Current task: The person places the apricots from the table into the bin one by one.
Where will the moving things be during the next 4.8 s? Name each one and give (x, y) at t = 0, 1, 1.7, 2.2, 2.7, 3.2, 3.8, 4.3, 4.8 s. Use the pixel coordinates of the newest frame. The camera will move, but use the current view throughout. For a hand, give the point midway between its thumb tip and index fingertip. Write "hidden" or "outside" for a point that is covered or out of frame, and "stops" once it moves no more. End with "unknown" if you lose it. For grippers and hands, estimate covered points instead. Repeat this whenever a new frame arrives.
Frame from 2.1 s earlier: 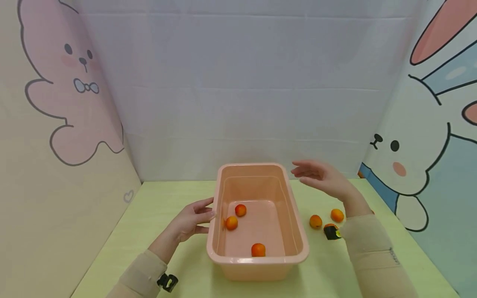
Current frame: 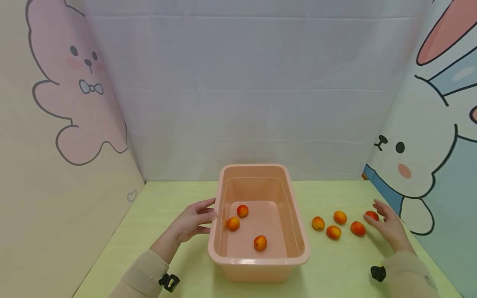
red-orange apricot: (371, 217) (372, 217) (372, 214) (369, 202) (354, 185) (331, 165) (307, 138) (273, 133) (248, 152)
right hand: (369, 207) (371, 211) (370, 212) (367, 199) (352, 182) (329, 163) (305, 137) (271, 133) (246, 152)

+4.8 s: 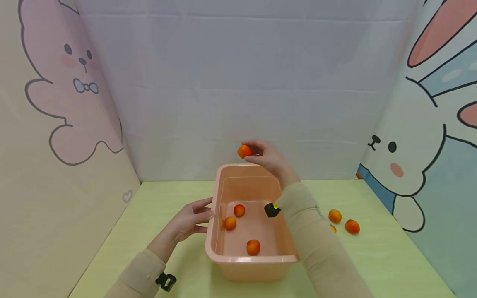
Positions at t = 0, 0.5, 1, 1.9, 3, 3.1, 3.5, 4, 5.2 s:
red-orange apricot: (244, 151) (238, 169) (239, 183) (243, 205) (230, 238) stops
right hand: (242, 152) (235, 170) (237, 185) (239, 206) (254, 164) (262, 163) (293, 176) (322, 195) (353, 217)

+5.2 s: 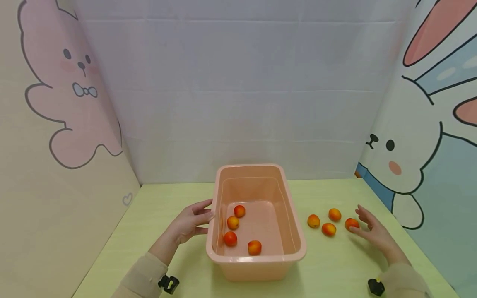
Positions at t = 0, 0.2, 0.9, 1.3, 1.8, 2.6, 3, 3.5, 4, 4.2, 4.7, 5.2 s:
red-orange apricot: (352, 224) (352, 224) (352, 225) (353, 223) (346, 208) (309, 173) (292, 152) (266, 143) (245, 156) (242, 163) (242, 178) (241, 191)
right hand: (353, 216) (352, 217) (349, 222) (349, 222) (342, 208) (308, 173) (291, 153) (264, 144) (243, 157) (240, 165) (240, 180) (239, 193)

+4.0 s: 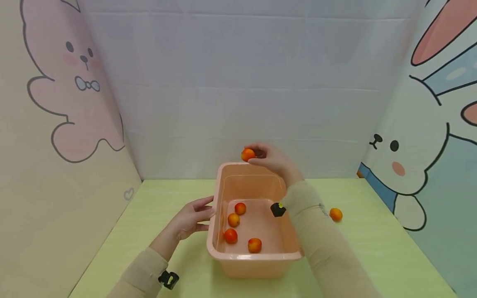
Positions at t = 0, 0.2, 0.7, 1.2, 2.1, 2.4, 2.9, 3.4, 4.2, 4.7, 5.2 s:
red-orange apricot: (248, 155) (245, 162) (244, 176) (244, 191) (248, 217) stops
right hand: (246, 155) (242, 163) (241, 178) (240, 191) (241, 200) (240, 188) (245, 175) (269, 168) (308, 193) (323, 207) (325, 218)

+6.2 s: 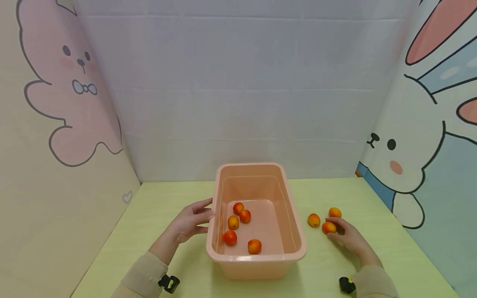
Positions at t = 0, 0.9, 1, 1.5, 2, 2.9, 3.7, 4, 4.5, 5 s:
yellow and red apricot: (329, 228) (326, 211) (324, 207) (316, 175) (298, 146) (250, 156) (245, 177) (247, 181) (248, 195) (272, 219)
right hand: (325, 227) (322, 211) (321, 206) (312, 174) (294, 146) (247, 156) (242, 178) (244, 182) (245, 185) (239, 166)

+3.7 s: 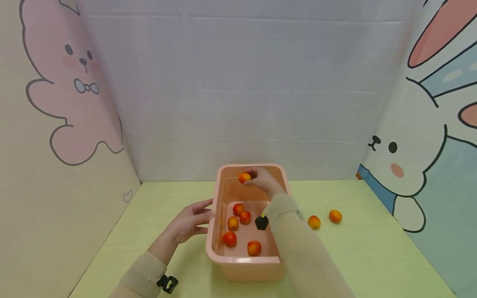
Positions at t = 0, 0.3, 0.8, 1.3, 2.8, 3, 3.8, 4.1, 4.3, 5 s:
yellow and red apricot: (244, 178) (247, 182) (248, 196) (272, 221) stops
right hand: (242, 179) (244, 183) (245, 186) (240, 167) (303, 187) (307, 194) (312, 213) (312, 217) stops

